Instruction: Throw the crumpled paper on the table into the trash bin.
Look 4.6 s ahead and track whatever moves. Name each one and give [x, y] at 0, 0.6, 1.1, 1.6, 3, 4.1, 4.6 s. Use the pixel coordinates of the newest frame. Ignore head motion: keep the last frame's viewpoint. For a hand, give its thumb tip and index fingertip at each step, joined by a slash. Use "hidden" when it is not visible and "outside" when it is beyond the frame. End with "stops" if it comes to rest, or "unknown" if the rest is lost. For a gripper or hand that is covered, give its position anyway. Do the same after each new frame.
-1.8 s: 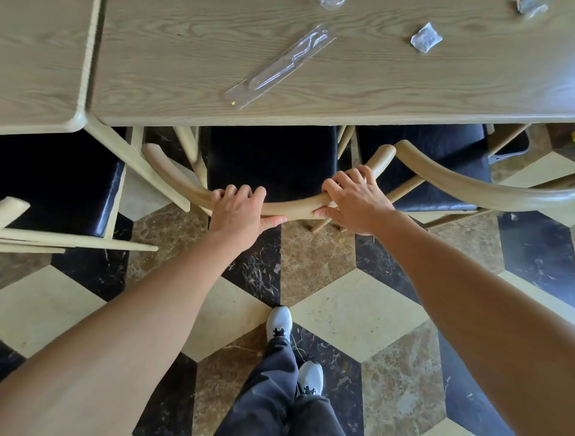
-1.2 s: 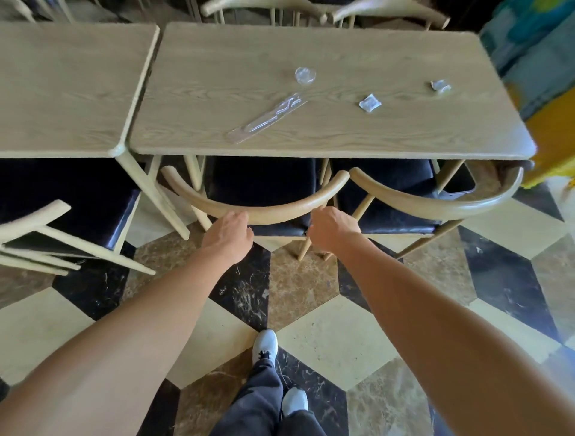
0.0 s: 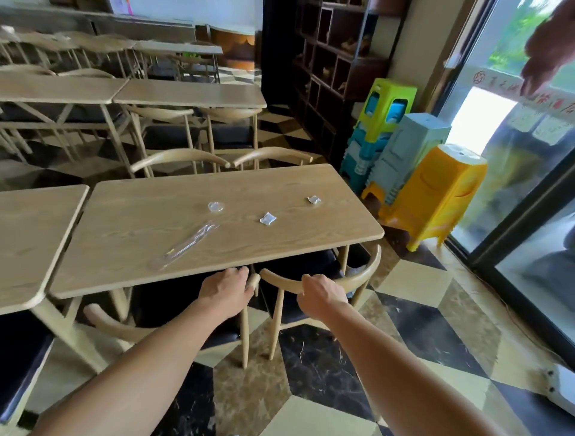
crumpled white paper packet: [267, 218] [267, 218] [267, 218] [267, 218] [285, 235] [327, 215] [420, 216]
small crumpled silvery paper: [314, 200] [314, 200] [314, 200] [314, 200] hidden hidden [431, 225]
left hand: [253, 281]/[243, 282] [270, 221]/[261, 224] [313, 199]/[309, 202] [285, 206]/[282, 209] [282, 239]/[284, 231] [321, 216]/[326, 212] [417, 217]/[419, 213]
right hand: [305, 289]/[306, 288] [312, 228]/[314, 229] [350, 192]/[349, 193] [329, 189]/[326, 189] [323, 220]/[316, 220] [357, 219]/[348, 214] [434, 227]/[430, 218]

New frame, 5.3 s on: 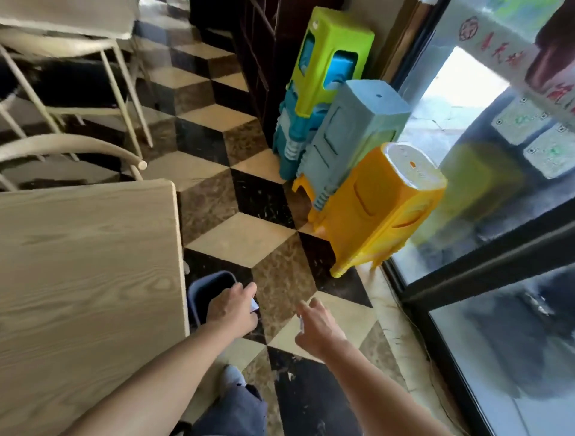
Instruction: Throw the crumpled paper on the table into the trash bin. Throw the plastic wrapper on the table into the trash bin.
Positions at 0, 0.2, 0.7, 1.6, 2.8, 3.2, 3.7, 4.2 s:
crumpled white paper packet: [253, 305] [236, 277] [215, 291] [219, 294] hidden hidden hidden hidden
small crumpled silvery paper: [301, 324] [279, 280] [235, 283] [228, 285] hidden hidden hidden hidden
left hand: [255, 310]/[254, 295] [238, 280]/[233, 271] [220, 294]/[211, 291] [223, 302]/[217, 303] outside outside outside outside
right hand: [304, 332]/[298, 313] [281, 284]/[273, 267] [237, 284]/[229, 278] [245, 278]/[239, 276] outside outside outside outside

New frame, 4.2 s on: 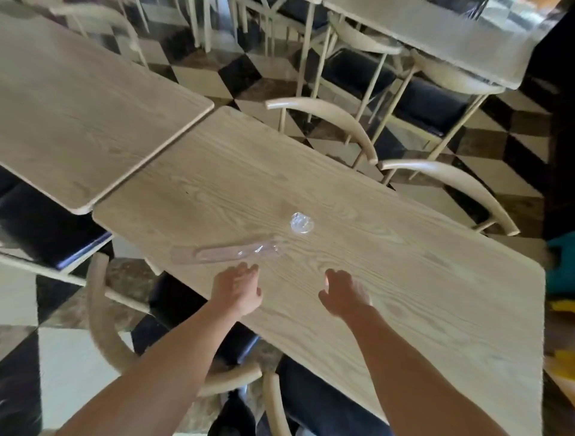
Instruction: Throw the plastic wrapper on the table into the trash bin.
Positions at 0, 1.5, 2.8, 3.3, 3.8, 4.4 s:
long clear plastic wrapper: [229, 253] [265, 292] outside outside outside [485, 372]
small round clear plastic piece: [302, 223] [310, 292] outside outside outside [507, 406]
left hand: [259, 285]/[253, 273] [244, 300]/[252, 275] outside outside outside [489, 390]/[481, 386]
right hand: [326, 289]/[329, 281] [312, 303]/[304, 286] outside outside outside [509, 413]/[506, 394]

